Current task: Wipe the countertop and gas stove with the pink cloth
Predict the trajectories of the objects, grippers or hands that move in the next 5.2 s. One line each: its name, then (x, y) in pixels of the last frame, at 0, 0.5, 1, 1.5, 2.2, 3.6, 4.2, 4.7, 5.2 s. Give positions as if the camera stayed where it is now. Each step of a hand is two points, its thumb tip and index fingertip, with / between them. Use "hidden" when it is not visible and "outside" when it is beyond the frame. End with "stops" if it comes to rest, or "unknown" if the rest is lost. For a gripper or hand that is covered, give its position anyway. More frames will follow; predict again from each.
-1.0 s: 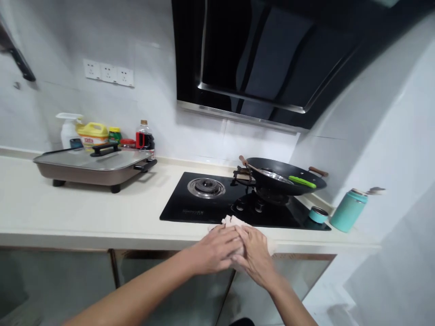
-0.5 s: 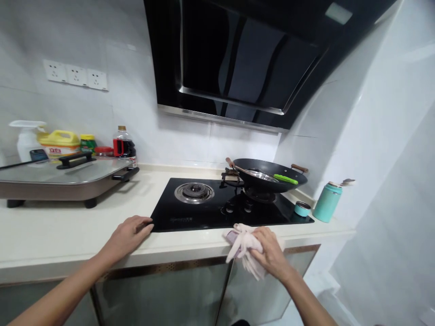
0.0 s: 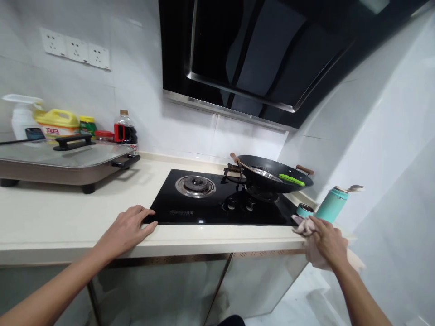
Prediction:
pink cloth: (321, 244) (311, 242) (256, 244) (231, 235) (217, 248) (158, 250) (159, 260) (190, 248) (113, 255)
left hand: (156, 222)/(155, 215) (157, 221)/(155, 214) (153, 221)/(155, 214) (154, 215)/(155, 217) (148, 210)/(148, 219) (147, 211)/(149, 219) (178, 266)/(178, 234) (207, 265)/(206, 235) (126, 274)/(139, 237)
right hand: (316, 229)/(309, 218) (297, 224)/(298, 221) (249, 226)/(244, 222) (217, 223)/(216, 216) (208, 235)/(210, 230) (138, 262)/(139, 230) (180, 219)/(185, 212) (217, 222)/(218, 219) (217, 222)/(217, 219)

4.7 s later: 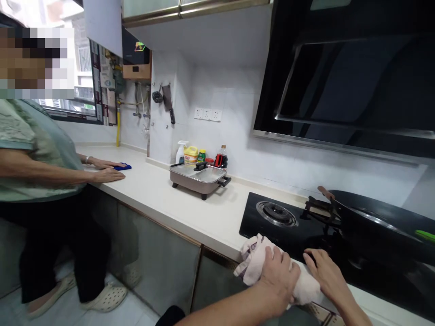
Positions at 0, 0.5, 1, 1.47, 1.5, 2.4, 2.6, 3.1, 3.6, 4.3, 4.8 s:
pink cloth: (275, 271) (220, 245) (167, 221) (223, 247) (229, 250) (203, 239) (179, 226) (183, 226) (260, 262) (276, 274) (259, 259)
left hand: (296, 300)/(293, 265) (226, 264)/(235, 238) (171, 233)/(178, 212) (234, 269)/(241, 241) (242, 273)/(247, 244) (208, 253)/(216, 237) (184, 240)/(191, 222) (192, 238)/(197, 221) (275, 278)/(280, 257) (288, 293)/(297, 272) (240, 222)/(240, 217)
right hand: (306, 256)/(304, 253) (305, 256)/(302, 253) (304, 256)/(301, 252) (305, 256)/(302, 252) (305, 257)/(302, 252) (307, 258)/(304, 253) (306, 258)/(304, 253) (305, 253)/(302, 249) (307, 250)/(302, 251) (297, 275)/(291, 260) (246, 270)/(250, 242)

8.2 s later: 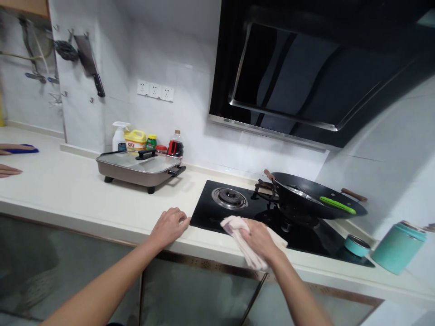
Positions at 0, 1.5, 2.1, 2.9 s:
pink cloth: hidden (255, 210) (217, 229) (203, 219)
left hand: (188, 217)/(185, 224) (190, 220)/(187, 227) (192, 219)/(187, 223) (188, 215)/(188, 206)

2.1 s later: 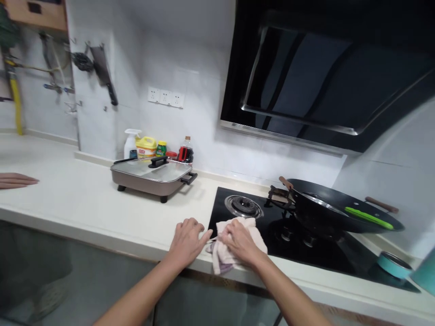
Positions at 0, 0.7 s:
pink cloth: (237, 243) (219, 230)
left hand: (210, 231)/(204, 235) (206, 227)/(204, 217)
right hand: (220, 238)/(223, 239) (202, 228)/(204, 215)

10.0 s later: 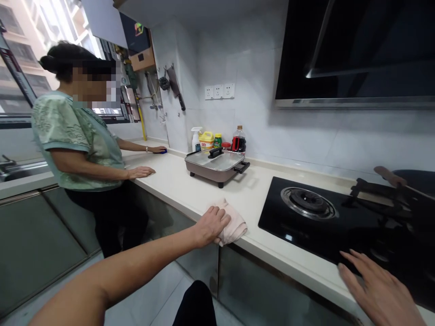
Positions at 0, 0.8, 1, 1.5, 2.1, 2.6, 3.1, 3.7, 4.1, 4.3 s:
pink cloth: (228, 224) (312, 269) (317, 271) (216, 214) (233, 227) (306, 262) (304, 260) (307, 262) (395, 307) outside
left hand: (219, 241)/(228, 220) (321, 278)/(322, 272) (315, 289)/(321, 272) (212, 232)/(222, 215) (234, 242)/(242, 225) (313, 270)/(320, 259) (239, 212)/(242, 206) (228, 202)/(227, 204) stops
right hand: (343, 270)/(341, 255) (349, 265)/(338, 252) (353, 259)/(338, 250) (339, 259)/(333, 250) (342, 259)/(333, 251) (305, 272)/(298, 251) (281, 275)/(279, 241) (291, 271)/(289, 254) (375, 318)/(377, 296) outside/(415, 312)

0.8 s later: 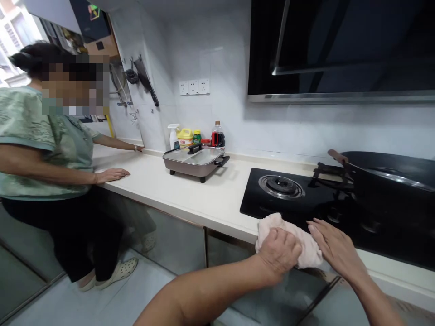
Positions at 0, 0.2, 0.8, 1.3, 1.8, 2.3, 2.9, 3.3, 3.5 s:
pink cloth: (287, 242) (290, 243) (199, 209) (217, 218) (281, 236) (280, 236) (282, 236) (345, 257) (374, 265)
left hand: (293, 247)/(294, 243) (289, 257)/(293, 242) (197, 226)/(205, 209) (219, 232)/(225, 214) (287, 243)/(292, 232) (221, 203)/(223, 196) (211, 195)/(210, 198) stops
right hand: (313, 233)/(306, 225) (316, 226)/(306, 223) (306, 229)/(302, 223) (308, 228)/(302, 224) (280, 243)/(274, 227) (263, 253)/(259, 223) (271, 248)/(267, 232) (334, 270)/(333, 252) (364, 279)/(358, 257)

